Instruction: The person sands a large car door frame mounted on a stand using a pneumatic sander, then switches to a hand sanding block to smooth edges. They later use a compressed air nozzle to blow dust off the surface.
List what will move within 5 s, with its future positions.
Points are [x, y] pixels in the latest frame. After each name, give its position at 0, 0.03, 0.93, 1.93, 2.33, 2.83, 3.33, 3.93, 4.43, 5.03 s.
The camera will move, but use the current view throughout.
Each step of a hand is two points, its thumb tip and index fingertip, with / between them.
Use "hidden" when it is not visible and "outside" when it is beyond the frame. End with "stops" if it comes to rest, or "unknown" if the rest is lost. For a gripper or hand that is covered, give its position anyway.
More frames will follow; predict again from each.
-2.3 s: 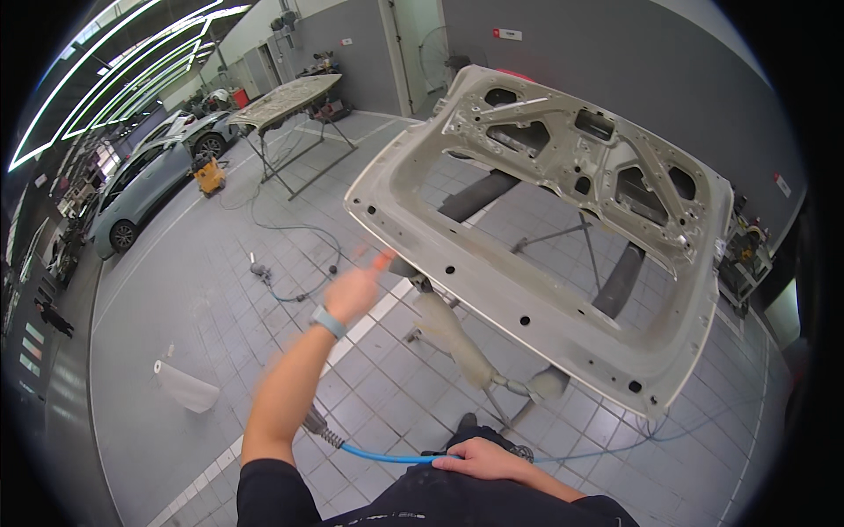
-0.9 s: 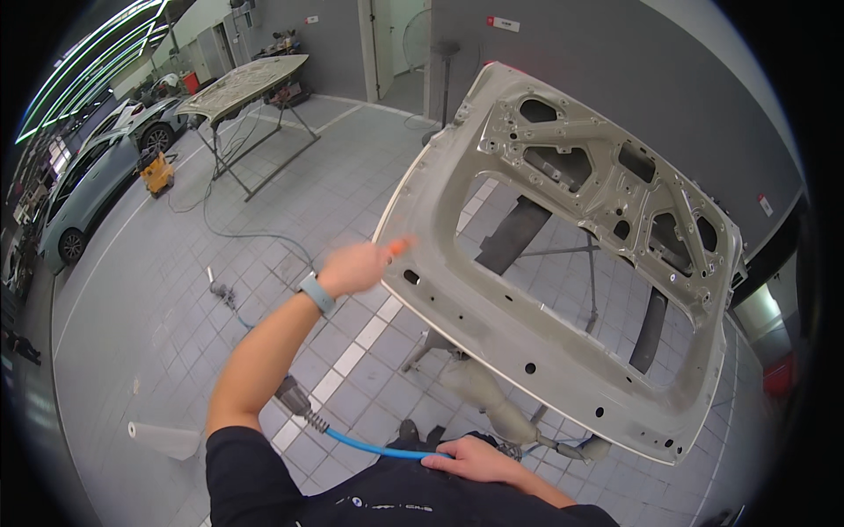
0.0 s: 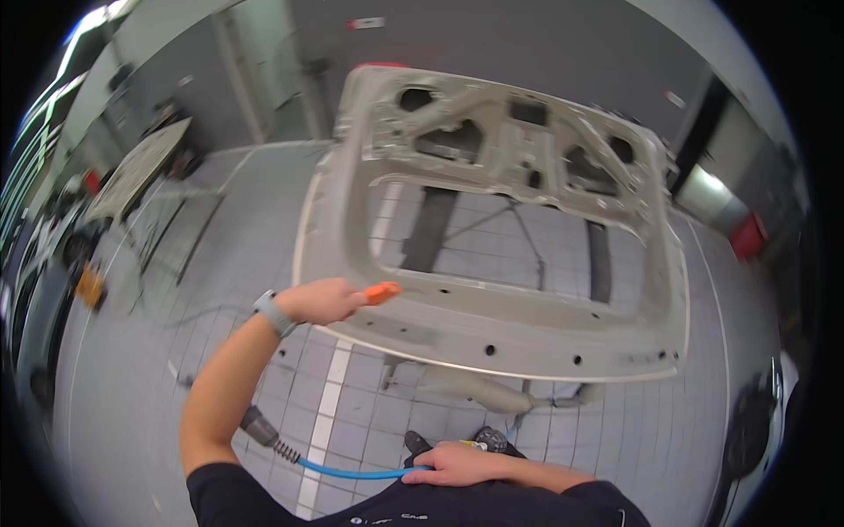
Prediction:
orange air blow gun: [380, 292] [379, 280] [663, 277] [662, 135] [663, 147] [665, 120] [655, 113] [611, 93] [572, 86] [513, 72]
blue air hose: [332, 472] [336, 471] [629, 453] [703, 276] [702, 252] [703, 205] [690, 169] [656, 142] [618, 119] [582, 106]
left hand: [353, 282]/[339, 298] [366, 288]/[352, 301] [660, 285]/[645, 288] [664, 141]/[657, 150] [665, 151]/[663, 161] [665, 129]/[670, 141] [656, 117]/[665, 125] [614, 97]/[623, 106] [580, 89]/[587, 99] [518, 73]/[527, 82]
right hand: [406, 477]/[425, 477] [410, 477]/[429, 478] [656, 478]/[646, 482] [715, 313]/[713, 319] [706, 265]/[705, 267] [693, 207]/[691, 208] [670, 163]/[666, 163] [633, 134]/[630, 135] [593, 108]/[590, 111] [559, 97]/[557, 100]

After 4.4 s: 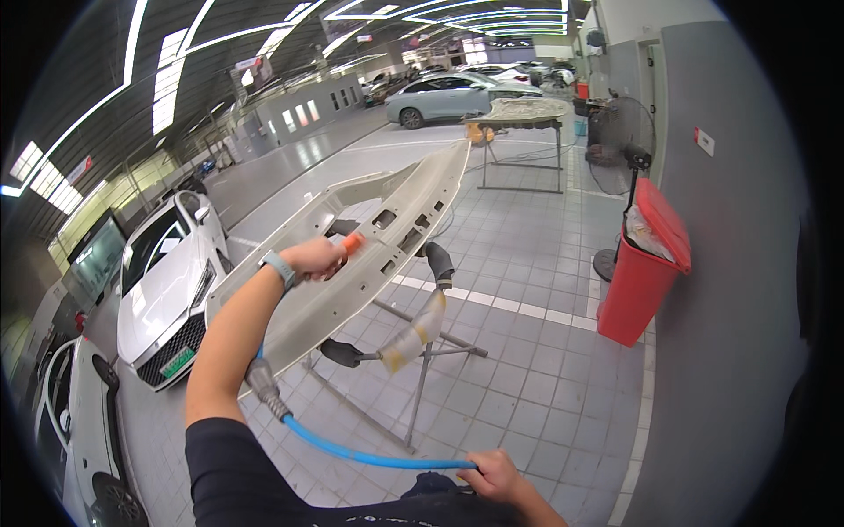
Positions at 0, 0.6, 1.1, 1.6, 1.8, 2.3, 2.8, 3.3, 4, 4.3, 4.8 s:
orange air blow gun: [351, 244] [433, 205] [429, 157] [445, 145] [431, 132] [437, 124] [435, 123] [464, 122] [418, 131] [404, 150] [351, 165]
blue air hose: [336, 451] [409, 367] [461, 292] [507, 244] [501, 230] [493, 200] [533, 169] [546, 146] [507, 145] [485, 146] [436, 164]
left hand: [338, 249]/[327, 266] [424, 206]/[413, 222] [431, 166]/[428, 176] [444, 149]/[441, 156] [434, 140]/[429, 146] [444, 129]/[432, 135] [442, 127]/[437, 133] [465, 120]/[472, 127] [424, 137]/[428, 139] [404, 149]/[410, 152] [354, 168]/[358, 171]
right hand: [456, 475]/[466, 475] [513, 381]/[517, 385] [539, 313]/[541, 318] [568, 254]/[573, 257] [559, 240]/[563, 242] [538, 209]/[542, 209] [544, 176]/[543, 177] [536, 160]/[532, 161] [504, 149]/[501, 151] [486, 144]/[485, 145] [450, 152]/[449, 154]

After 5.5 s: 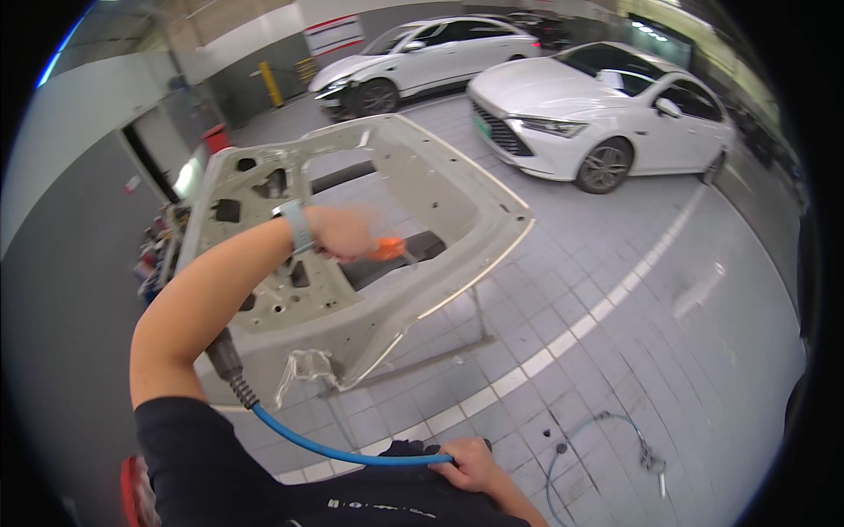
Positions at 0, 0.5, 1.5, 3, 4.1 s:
orange air blow gun: [388, 248] [319, 357] [220, 315] [149, 447] [166, 283]
blue air hose: [316, 448] outside [370, 437] [263, 525] [209, 386]
left hand: [374, 246]/[345, 261] [298, 360]/[270, 392] [229, 332]/[226, 325] [141, 462]/[149, 467] [164, 295]/[170, 301]
right hand: [430, 468]/[450, 464] [443, 486]/[456, 477] [444, 440]/[456, 445] [339, 493]/[351, 489] [266, 414]/[282, 422]

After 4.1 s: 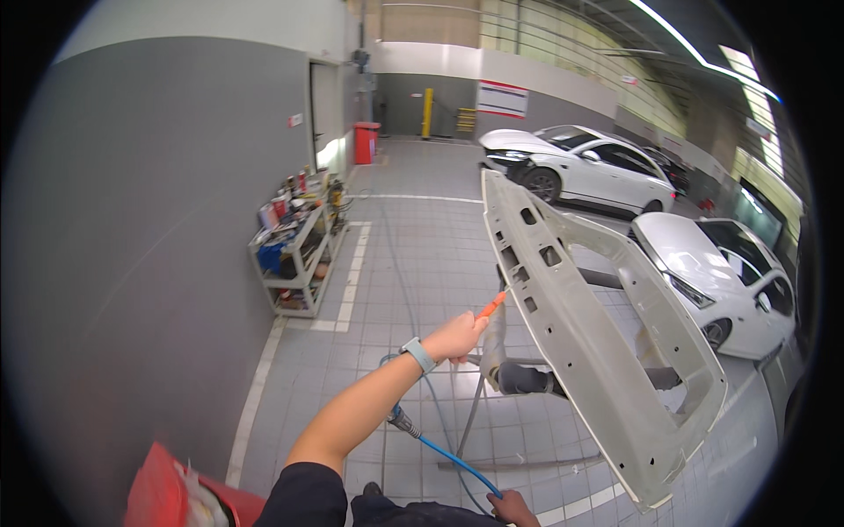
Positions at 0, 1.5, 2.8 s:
orange air blow gun: [493, 306] [504, 253] [511, 269]
blue air hose: [451, 457] [425, 347] [396, 338]
left hand: [486, 323]/[472, 330] [488, 261]/[486, 260] [504, 265]/[491, 272]
right hand: [485, 496]/[494, 506] [433, 408]/[433, 427] [402, 421]/[403, 430]

